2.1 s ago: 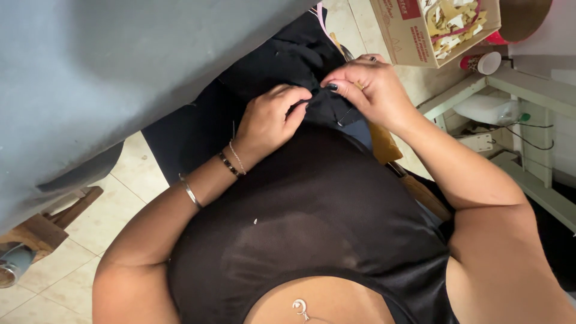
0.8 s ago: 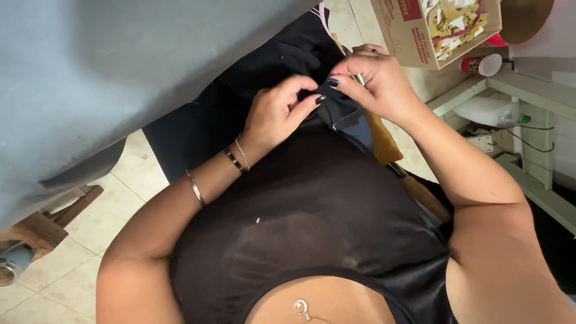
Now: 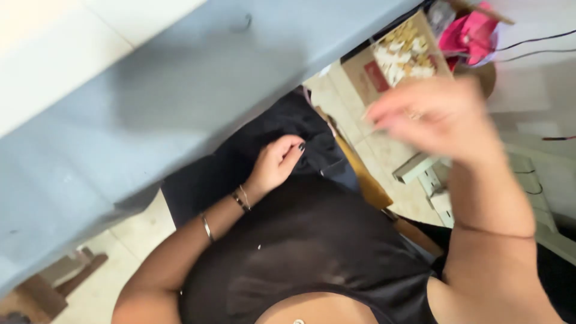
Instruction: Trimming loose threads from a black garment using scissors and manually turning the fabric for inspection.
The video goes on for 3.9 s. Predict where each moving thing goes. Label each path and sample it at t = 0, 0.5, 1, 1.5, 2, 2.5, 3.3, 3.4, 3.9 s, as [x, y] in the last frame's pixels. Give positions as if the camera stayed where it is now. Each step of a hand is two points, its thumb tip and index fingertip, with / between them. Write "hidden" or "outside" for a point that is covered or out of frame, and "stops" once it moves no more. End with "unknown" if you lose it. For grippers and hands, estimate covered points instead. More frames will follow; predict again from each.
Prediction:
silver metal scissors: hidden hidden hidden [376, 151] [367, 168] [360, 162] [358, 164] [358, 160] [322, 131]
left hand: [300, 147]/[304, 140] [302, 148]/[307, 144] [303, 147]/[307, 143] [304, 146]/[307, 147] [306, 148]/[308, 151] [306, 148]/[309, 152] [306, 149]/[309, 152] [306, 149]/[309, 150] [304, 166]/[303, 145]

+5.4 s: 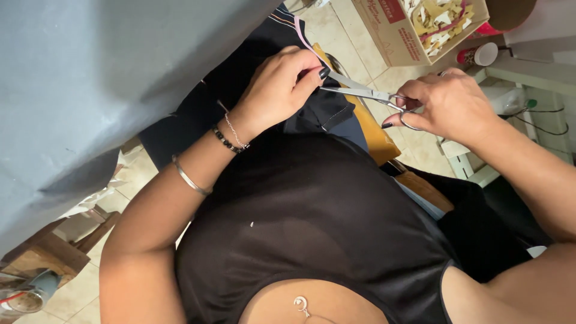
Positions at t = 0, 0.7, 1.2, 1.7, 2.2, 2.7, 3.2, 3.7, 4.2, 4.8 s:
black garment: [292, 95] [295, 101] [306, 100] [298, 101] [279, 89] [284, 66] [277, 62] [305, 95] stops
silver metal scissors: [373, 95] [422, 76] hidden hidden hidden hidden hidden hidden hidden hidden
left hand: [319, 74]/[315, 76] [325, 66]/[321, 74] [328, 61]/[325, 63] [321, 53]/[315, 64] [281, 85]/[268, 64] [326, 96]/[330, 99] [340, 83]/[345, 70] [333, 60]/[332, 66] [330, 53]/[330, 66] [334, 54]/[335, 59]
right hand: [391, 126]/[405, 98] [454, 95]/[466, 67] unknown

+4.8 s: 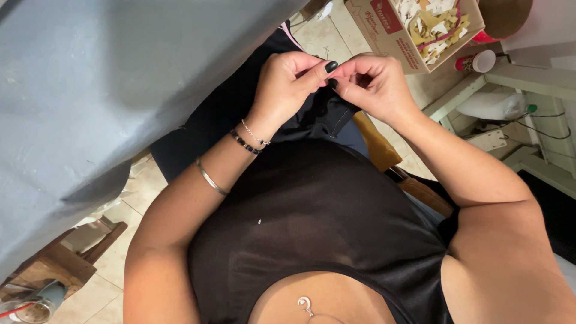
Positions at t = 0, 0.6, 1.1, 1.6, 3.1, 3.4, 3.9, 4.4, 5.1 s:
black garment: [308, 103] [307, 103] [307, 103] [307, 103] [282, 67] stops
left hand: [332, 64]/[334, 69] [332, 65]/[335, 70] [334, 66]/[335, 69] [334, 67]/[336, 69] [330, 85]/[332, 84] [327, 85]/[332, 84] stops

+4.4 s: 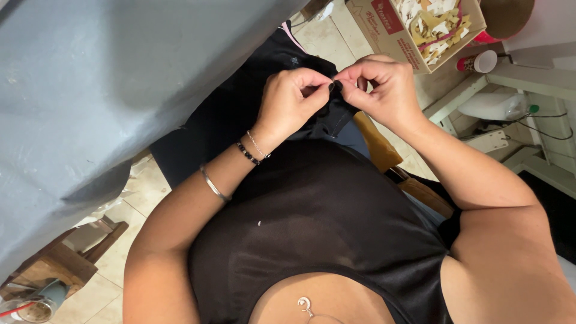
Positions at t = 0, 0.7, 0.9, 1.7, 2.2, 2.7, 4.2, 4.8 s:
left hand: [329, 87]/[332, 86] [326, 88]/[330, 88] [324, 88]/[329, 88] [312, 98]/[318, 92] [334, 104]/[340, 99] [319, 96]/[322, 90] [315, 97]/[316, 94] [317, 99]/[317, 99]
right hand: [341, 82]/[337, 82] [340, 82]/[338, 82] [340, 82]/[339, 82] [348, 83]/[343, 79] [336, 103]/[327, 98] [331, 96]/[329, 82] [323, 102]/[331, 104] [327, 100]/[335, 100]

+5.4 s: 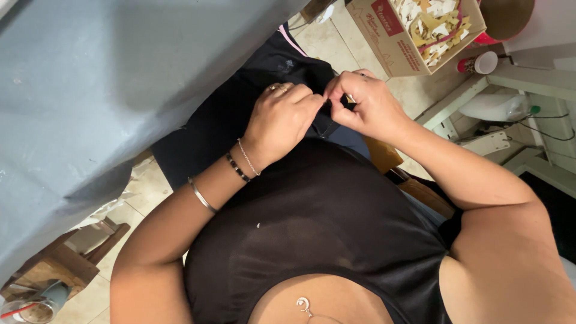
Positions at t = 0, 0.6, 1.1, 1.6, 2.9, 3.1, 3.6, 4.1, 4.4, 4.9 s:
left hand: [320, 104]/[320, 105] [318, 98]/[322, 95] [308, 99]/[310, 99] [312, 98]/[315, 99] [312, 99]/[312, 95] [312, 100]/[311, 97] [317, 102]/[324, 99] [319, 101]/[321, 95] [316, 99]/[319, 93] [304, 99]/[305, 100]
right hand: [326, 100]/[333, 101] [326, 104]/[325, 98] [347, 97]/[349, 97] [368, 117]/[359, 114] [318, 106]/[327, 109] [319, 107]/[330, 112] [322, 100]/[329, 99] [321, 106]/[321, 97] [332, 101]/[334, 99] [342, 97]/[348, 97]

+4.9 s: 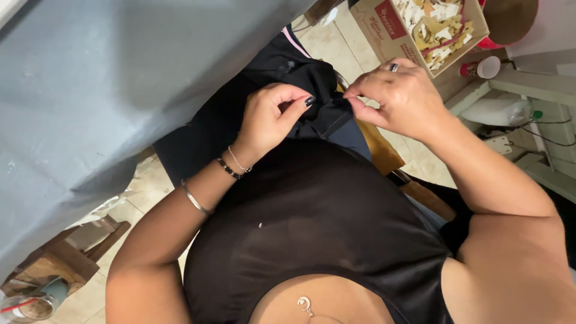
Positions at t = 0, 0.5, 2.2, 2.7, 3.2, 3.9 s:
black garment: [290, 74] [291, 77] [277, 84] [284, 80] [276, 79] [278, 77]
left hand: [308, 99]/[308, 100] [293, 99]/[294, 96] [334, 114]/[337, 114] [321, 106]/[325, 106] [319, 95]/[322, 97] [321, 94]/[322, 98]
right hand: [346, 98]/[351, 97] [351, 114]/[361, 113] unknown

